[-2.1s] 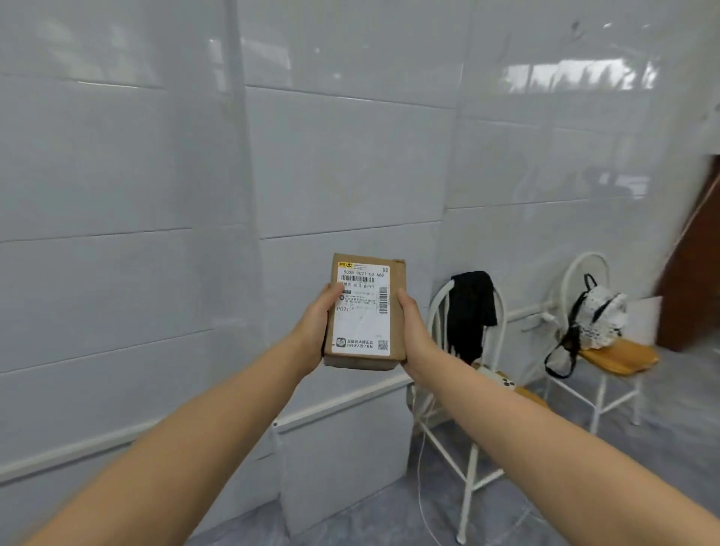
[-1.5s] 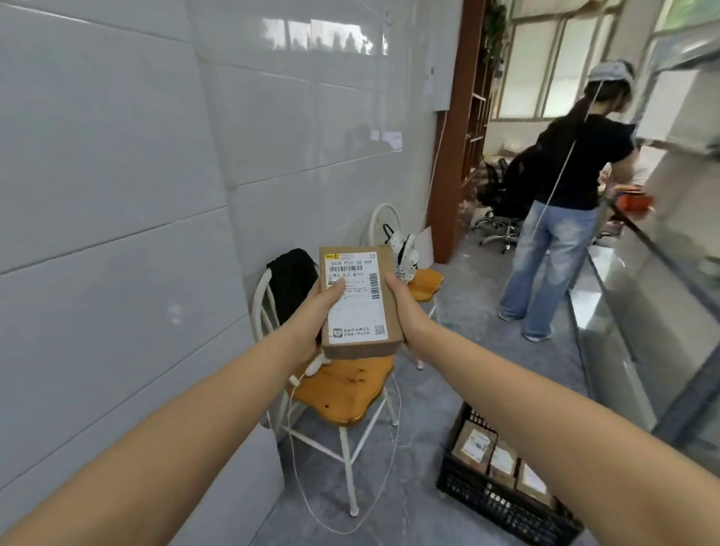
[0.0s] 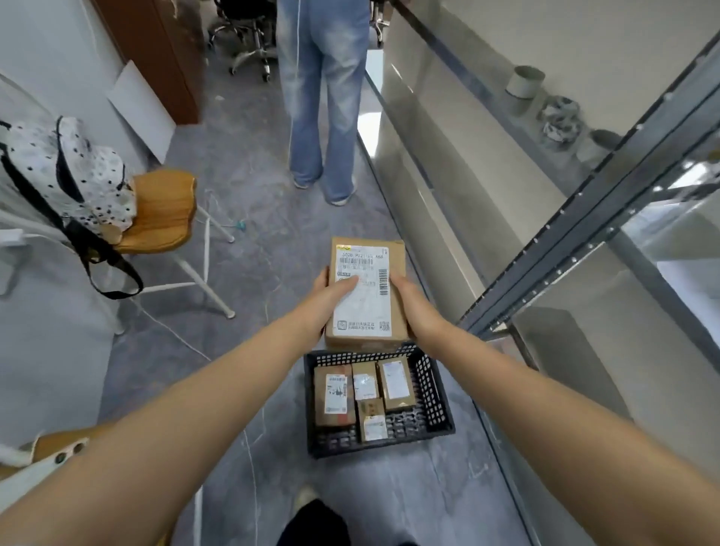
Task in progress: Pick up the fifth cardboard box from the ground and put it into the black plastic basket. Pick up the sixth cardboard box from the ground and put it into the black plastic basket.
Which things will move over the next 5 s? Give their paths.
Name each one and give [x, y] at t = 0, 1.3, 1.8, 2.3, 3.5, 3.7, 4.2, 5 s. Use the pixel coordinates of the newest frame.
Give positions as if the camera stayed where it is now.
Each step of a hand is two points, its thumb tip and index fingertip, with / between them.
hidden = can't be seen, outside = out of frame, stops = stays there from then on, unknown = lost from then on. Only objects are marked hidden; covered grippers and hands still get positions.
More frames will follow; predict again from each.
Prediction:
cardboard box with large white label: [367, 292] [330, 361] [330, 361] hidden hidden hidden hidden hidden
left hand: [357, 280]/[350, 269] [312, 361]/[307, 359] [346, 182]/[341, 194] outside/[445, 6] unknown
right hand: [388, 272]/[368, 281] [349, 354]/[350, 360] [400, 185]/[390, 198] [517, 3]/[479, 29] unknown

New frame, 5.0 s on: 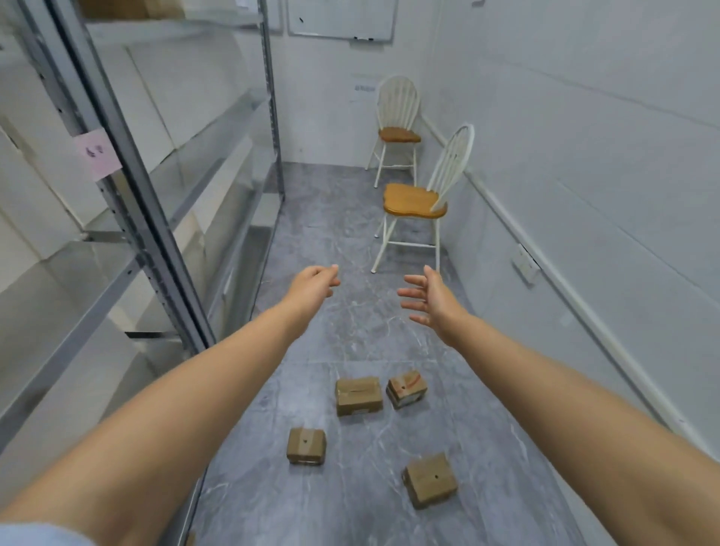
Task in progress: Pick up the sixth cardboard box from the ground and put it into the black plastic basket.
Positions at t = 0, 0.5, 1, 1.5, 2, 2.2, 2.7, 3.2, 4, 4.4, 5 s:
small cardboard box with tape across label: [306, 446] [306, 446] [306, 446] [306, 406] [324, 251] [341, 184] [373, 74] [416, 60] [579, 107] outside hidden
left hand: [336, 267]/[337, 277] [294, 286]/[295, 293] [292, 412]/[287, 415] [291, 385]/[300, 393] [305, 238]/[299, 245] [322, 178]/[326, 179] [349, 52]/[333, 62] [391, 25]/[402, 23] [590, 91]/[589, 92] outside unknown
right hand: [424, 270]/[401, 283] [351, 295]/[342, 305] [335, 409]/[331, 419] [322, 392]/[315, 399] [346, 239]/[344, 251] [366, 175]/[354, 188] [404, 66]/[418, 56] [441, 60]/[452, 63] [581, 115]/[590, 143] outside unknown

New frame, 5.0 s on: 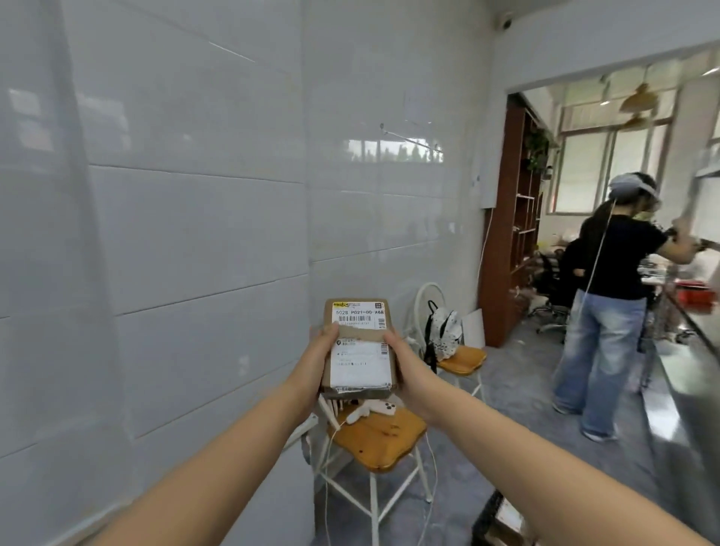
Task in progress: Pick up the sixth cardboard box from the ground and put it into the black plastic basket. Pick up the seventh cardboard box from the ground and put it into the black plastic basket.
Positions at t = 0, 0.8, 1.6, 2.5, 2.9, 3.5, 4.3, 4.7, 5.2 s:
small cardboard box with tape across label: [359, 347] [476, 318] [559, 356] [561, 479] outside [555, 545] [561, 470] [561, 470] hidden
left hand: [339, 326]/[358, 330] [452, 299]/[475, 309] [541, 342]/[557, 350] [552, 469]/[554, 471] [545, 533]/[541, 525] [548, 537]/[548, 534] [572, 431]/[568, 435] [616, 333]/[618, 335] [650, 295]/[655, 296]
right hand: [379, 331]/[371, 325] [491, 307]/[490, 311] [569, 353]/[570, 353] [570, 481]/[574, 481] outside outside [595, 448]/[609, 461] [634, 349]/[640, 352] [654, 303]/[668, 304]

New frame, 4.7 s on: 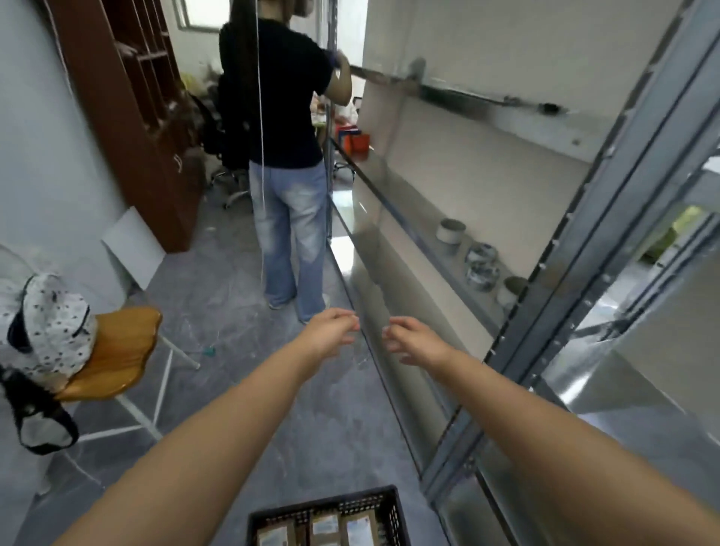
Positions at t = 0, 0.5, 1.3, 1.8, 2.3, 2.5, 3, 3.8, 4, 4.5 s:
left hand: [356, 317]/[359, 315] [409, 231]/[414, 228] unknown
right hand: [386, 331]/[388, 323] [417, 247]/[429, 237] unknown

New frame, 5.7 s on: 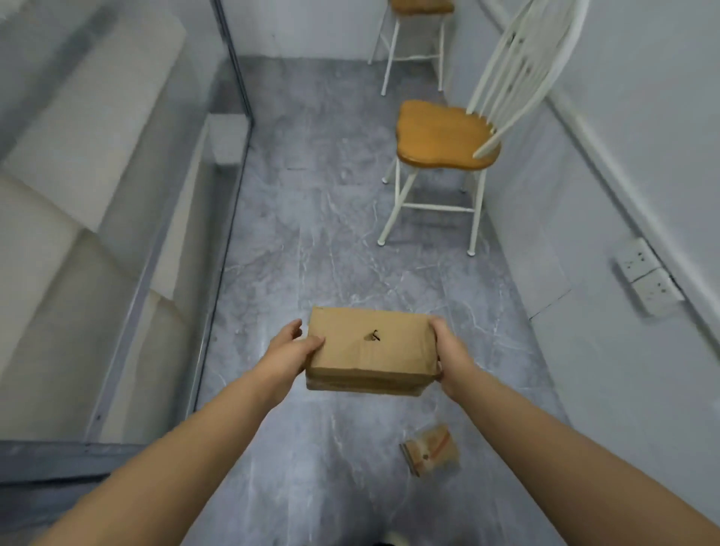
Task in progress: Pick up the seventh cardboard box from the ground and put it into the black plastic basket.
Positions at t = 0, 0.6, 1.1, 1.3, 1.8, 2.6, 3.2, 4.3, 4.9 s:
wide cardboard box with handwritten 98LL: [371, 350] outside outside outside outside hidden hidden hidden hidden
left hand: [322, 337]/[304, 321] outside outside outside outside unknown
right hand: [425, 320]/[413, 333] outside outside outside unknown

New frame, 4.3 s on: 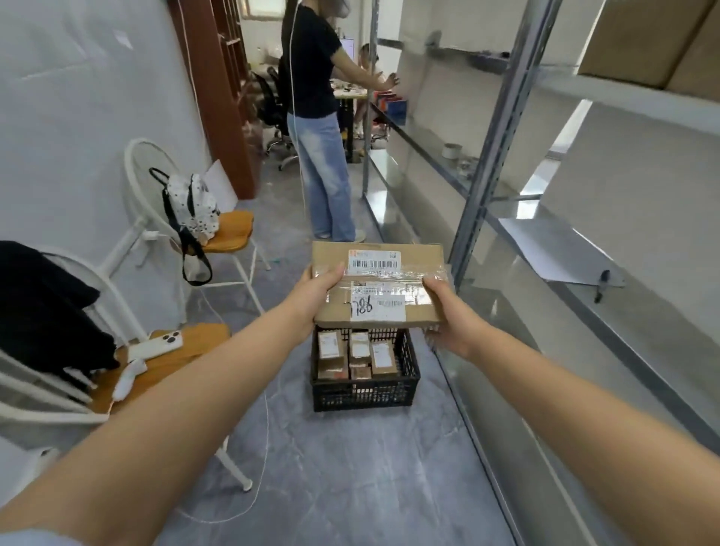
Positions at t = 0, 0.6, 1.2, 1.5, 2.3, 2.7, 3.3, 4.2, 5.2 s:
wide cardboard box with handwritten 98LL: [378, 285] [410, 249] [396, 298] [387, 325] [386, 333] [385, 336] stops
left hand: [346, 266]/[336, 264] [379, 235]/[383, 245] [379, 283]/[374, 298] [372, 321]/[372, 326] [373, 327]/[373, 333] [374, 328]/[366, 333] [374, 335]/[362, 329] [369, 355]/[358, 335] [367, 351]/[360, 334]
right hand: [422, 279]/[409, 287] [437, 244]/[431, 253] [413, 292]/[412, 299] [402, 318]/[401, 321] [400, 325]/[404, 330] [400, 331]/[406, 336] [400, 336]/[403, 328] stops

